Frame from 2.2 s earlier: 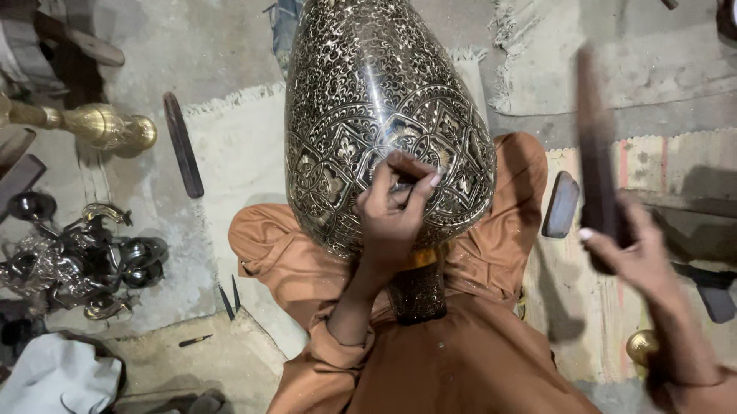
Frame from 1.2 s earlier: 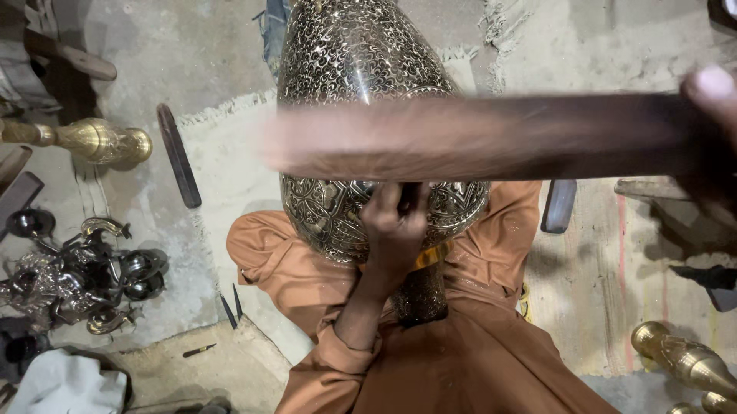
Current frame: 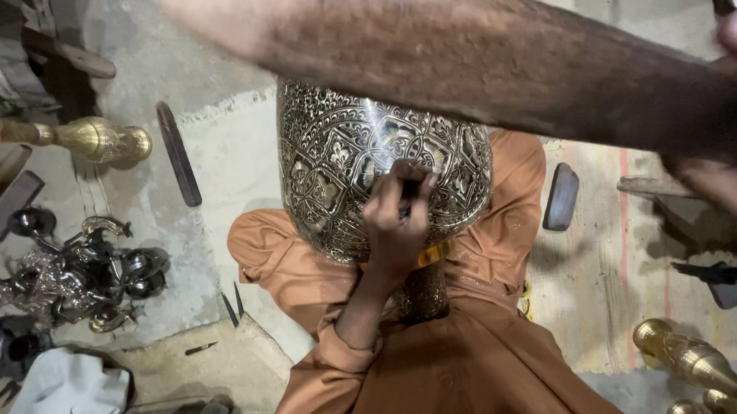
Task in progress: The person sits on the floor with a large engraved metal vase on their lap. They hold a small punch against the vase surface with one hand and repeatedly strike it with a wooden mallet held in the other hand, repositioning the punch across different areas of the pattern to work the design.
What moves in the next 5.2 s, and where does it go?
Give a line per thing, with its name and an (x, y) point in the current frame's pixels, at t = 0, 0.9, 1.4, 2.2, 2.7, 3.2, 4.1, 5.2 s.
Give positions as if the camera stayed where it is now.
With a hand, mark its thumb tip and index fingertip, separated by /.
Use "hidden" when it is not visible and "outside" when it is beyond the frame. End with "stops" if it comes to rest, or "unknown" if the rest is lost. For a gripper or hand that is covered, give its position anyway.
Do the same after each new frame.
long dark wooden mallet stick: (472, 63) (471, 174) (510, 152) (500, 108) (513, 53) (469, 119) (378, 67) (379, 53)
left hand: (423, 185)/(421, 178) (427, 193)/(424, 187) (425, 184)/(418, 188) (419, 173)/(421, 166) (419, 177)/(421, 167) (415, 174)/(415, 164) (413, 180)/(414, 174) (415, 186)/(415, 177)
right hand: (646, 143)/(647, 84) (620, 170)/(603, 126) (644, 169)/(604, 131) (628, 106)/(603, 61) (605, 99)/(569, 69) (606, 106)/(567, 48) (548, 107)/(524, 60) (559, 138)/(543, 71)

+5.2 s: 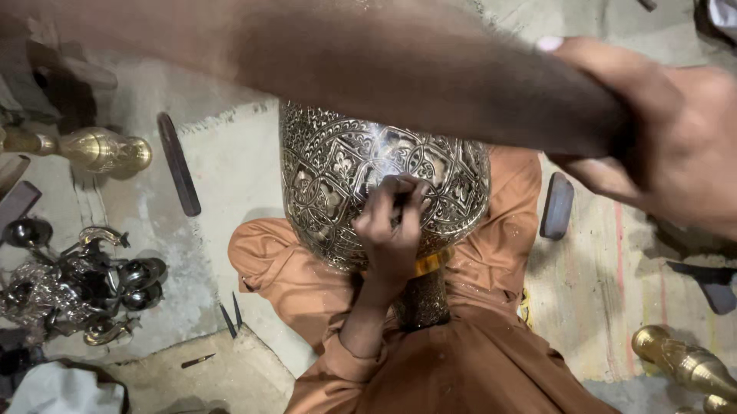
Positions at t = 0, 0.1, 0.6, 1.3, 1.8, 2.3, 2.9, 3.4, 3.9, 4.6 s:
long dark wooden mallet stick: (380, 67) (459, 148) (460, 137) (393, 121) (354, 67) (362, 150) (388, 151) (320, 109) (654, 81) (655, 218)
small orange-brown punch: (402, 189) (397, 197) (378, 192) (390, 177) (391, 177) (392, 184) (395, 186) (391, 180) (329, 185) (458, 215)
left hand: (414, 195)/(414, 186) (415, 194)/(418, 187) (400, 190)/(392, 181) (409, 178)/(405, 170) (411, 184)/(411, 178) (417, 187)/(413, 172) (413, 181)/(413, 173) (411, 183)/(406, 176) (355, 193)/(338, 173) (447, 227)/(484, 209)
right hand: (554, 148)/(538, 84) (597, 115)/(514, 102) (598, 122)/(532, 86) (546, 122)/(482, 61) (546, 111)/(502, 79) (506, 113)/(464, 60) (532, 94)/(435, 93) (496, 133)/(476, 56) (595, 147)/(630, 125) (561, 226)/(576, 228)

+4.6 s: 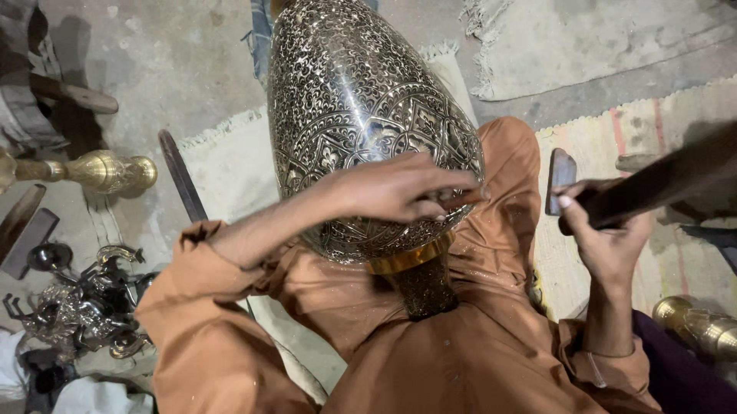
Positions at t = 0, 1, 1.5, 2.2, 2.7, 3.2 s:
long dark wooden mallet stick: (662, 184) (564, 227) (557, 225) (625, 189) (548, 225) (540, 208)
left hand: (448, 214)/(484, 191) (438, 230)/(456, 220) (432, 230)/(460, 216) (437, 222)/(471, 207) (441, 222)/(469, 208) (437, 219)/(467, 202)
right hand: (566, 202)/(582, 202) (529, 235)/(582, 204) (525, 240)/(579, 214) (539, 222)/(569, 214) (521, 231)/(550, 201) (530, 230)/(569, 208)

